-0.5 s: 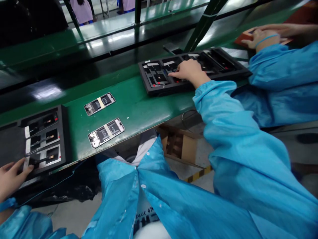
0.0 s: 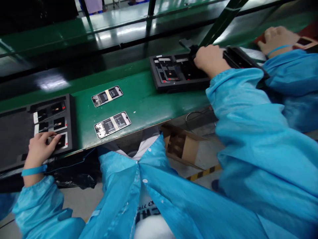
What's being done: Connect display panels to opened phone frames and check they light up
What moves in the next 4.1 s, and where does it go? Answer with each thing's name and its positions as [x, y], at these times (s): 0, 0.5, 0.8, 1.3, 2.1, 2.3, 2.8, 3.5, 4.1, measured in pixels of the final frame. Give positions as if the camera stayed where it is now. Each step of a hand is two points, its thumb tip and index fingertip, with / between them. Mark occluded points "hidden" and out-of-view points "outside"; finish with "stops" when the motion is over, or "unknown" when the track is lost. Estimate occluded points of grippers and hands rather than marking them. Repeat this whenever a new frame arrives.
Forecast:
phone display panel: [195, 56] [141, 95] [127, 127] [128, 115] [134, 113] stops
left hand: [58, 137]/[56, 137] [96, 128]/[109, 126] [105, 125]/[105, 122] [106, 121]/[103, 121] [102, 134]/[103, 127] [102, 134]/[105, 128] [104, 135]/[108, 128] [104, 133]/[100, 122] [114, 135]/[111, 118]
right hand: [187, 55]/[201, 58] [137, 105]/[136, 106] [124, 122]/[127, 123] [120, 115]/[119, 111] [110, 127]/[109, 126] [110, 127]/[110, 126] [111, 127]/[110, 126] [108, 129]/[106, 128] [123, 128]/[115, 110]

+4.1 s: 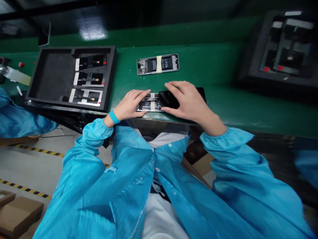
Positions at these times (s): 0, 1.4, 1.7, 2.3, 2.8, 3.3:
left hand: [146, 113]/[150, 93] [143, 111]/[148, 94] [143, 111]/[148, 93] [143, 112]/[151, 93] [144, 112]/[152, 92] [145, 111]/[145, 100]
right hand: [161, 110]/[161, 85] [191, 116]/[204, 84] [191, 116]/[201, 86] [187, 113]/[192, 88] [187, 113]/[192, 89] [187, 112]/[188, 93]

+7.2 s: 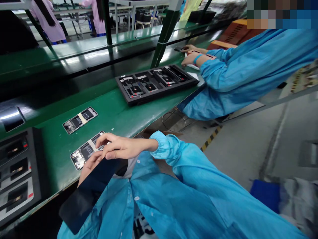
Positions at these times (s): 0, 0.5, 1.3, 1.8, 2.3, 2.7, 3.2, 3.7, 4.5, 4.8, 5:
phone display panel: [89, 191] [99, 175] [111, 134] [114, 133] stops
opened phone frame with taped battery: [88, 150] [88, 150] [88, 150] [90, 151] [93, 150] [94, 149] [94, 149] [95, 148] [98, 143] stops
right hand: [102, 161]/[102, 162] [107, 150]/[109, 151] [96, 147]/[93, 143] [91, 150]/[88, 150] [90, 152]/[88, 151] [89, 152]/[88, 152] [90, 152]/[87, 153] [89, 154]/[85, 154] [119, 139]/[110, 125] [120, 141]/[110, 124] [123, 138]/[116, 127]

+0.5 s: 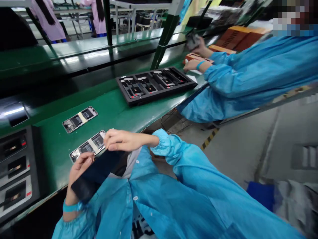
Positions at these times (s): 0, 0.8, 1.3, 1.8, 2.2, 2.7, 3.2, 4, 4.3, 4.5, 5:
phone display panel: [98, 174] [111, 134] [114, 132] stops
opened phone frame with taped battery: [89, 147] [89, 147] [90, 150] [92, 149] [93, 149] [93, 148] [93, 148] [97, 143] stops
left hand: [92, 155]/[96, 154] [86, 147]/[87, 146] [85, 168]/[78, 152] [92, 164]/[83, 149] [92, 163]/[87, 151] [90, 165]/[86, 152] [89, 164]/[87, 151] [95, 156]/[89, 139] [94, 156]/[89, 140] stops
right hand: [108, 148]/[110, 150] [96, 146]/[92, 141] [91, 149]/[88, 149] [89, 151]/[88, 150] [89, 150]/[87, 151] [89, 151]/[86, 152] [88, 153]/[85, 153] [119, 138]/[110, 124] [120, 140]/[110, 123] [123, 138]/[116, 126] [129, 133]/[124, 115]

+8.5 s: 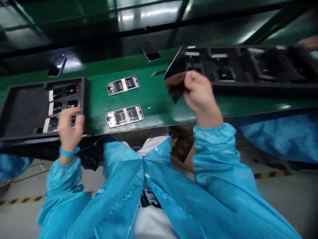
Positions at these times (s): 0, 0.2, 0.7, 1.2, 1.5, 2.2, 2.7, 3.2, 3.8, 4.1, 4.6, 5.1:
phone display panel: [177, 74] [132, 128] [144, 117] [147, 111] [150, 111] stops
left hand: [84, 118]/[81, 113] [125, 118]/[132, 117] [127, 113]/[126, 112] [119, 112]/[119, 112] [111, 116]/[113, 114] [113, 123]/[117, 117] [114, 125]/[117, 118] [114, 125]/[116, 118] [113, 125]/[118, 118] [114, 125]/[118, 119] [114, 125]/[112, 111] [114, 126]/[113, 113]
right hand: [183, 71]/[178, 82] [134, 115]/[136, 119] [145, 108]/[147, 111] [121, 118]/[118, 112] [124, 117]/[120, 117] [123, 118]/[121, 119] [122, 119]/[121, 120] [121, 120]/[120, 120] [122, 119]/[120, 119] [122, 119]/[120, 119] [119, 121]/[116, 119] [119, 121]/[117, 121]

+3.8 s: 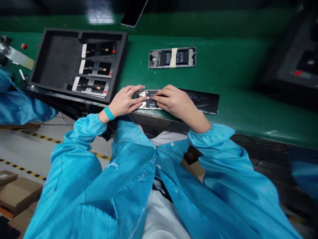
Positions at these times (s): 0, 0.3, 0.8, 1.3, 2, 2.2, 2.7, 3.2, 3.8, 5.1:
phone display panel: [196, 102] [196, 101] [195, 102] [195, 101] [195, 102] [193, 102] [192, 101] [192, 100] [192, 100] [188, 103]
left hand: [141, 105]/[147, 98] [142, 105]/[147, 99] [141, 105]/[145, 88] [141, 105]/[145, 90] [141, 104]/[144, 89] [145, 108]/[146, 88] [152, 111]/[159, 89] [150, 109]/[156, 90] [150, 109]/[156, 91] [152, 109]/[150, 99]
right hand: [154, 101]/[150, 100] [154, 101]/[150, 99] [150, 102]/[145, 99] [149, 102]/[146, 101] [149, 104]/[143, 101] [149, 103]/[143, 100] [192, 114]/[203, 79] [193, 115]/[194, 96] [209, 113]/[226, 85] [209, 112]/[220, 92]

